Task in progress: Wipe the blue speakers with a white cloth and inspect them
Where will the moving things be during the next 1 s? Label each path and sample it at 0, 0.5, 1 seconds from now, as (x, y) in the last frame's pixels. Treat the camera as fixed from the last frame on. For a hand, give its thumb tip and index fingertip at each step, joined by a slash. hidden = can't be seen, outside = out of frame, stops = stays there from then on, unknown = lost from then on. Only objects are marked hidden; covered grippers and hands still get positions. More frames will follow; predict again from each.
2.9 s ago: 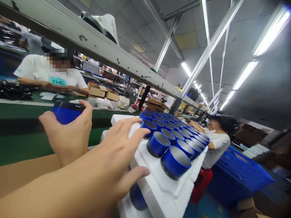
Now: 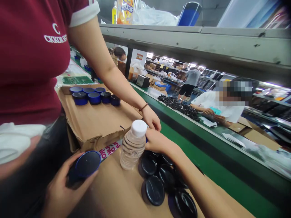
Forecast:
blue round speaker: (85, 167) (89, 152) (83, 131)
blue round speaker: (146, 139) (146, 128) (145, 119)
left hand: (95, 170)/(83, 155) (97, 157)/(85, 141) (90, 134)/(76, 125)
right hand: (136, 146)/(132, 126) (130, 123)/(133, 118) (138, 122)/(141, 117)

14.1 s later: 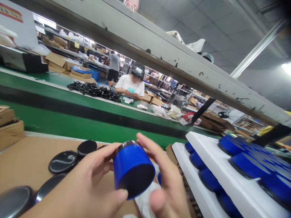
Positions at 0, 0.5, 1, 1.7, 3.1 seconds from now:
blue round speaker: (133, 170) (130, 152) (131, 149) (134, 155) (123, 172)
left hand: (129, 182)/(122, 147) (124, 152)/(125, 134) (127, 156)/(130, 138) (132, 172)/(126, 143) (122, 176)/(131, 146)
right hand: (151, 186)/(146, 137) (142, 160)/(140, 132) (131, 166)/(141, 131) (139, 154)/(138, 138) (141, 150)/(104, 160)

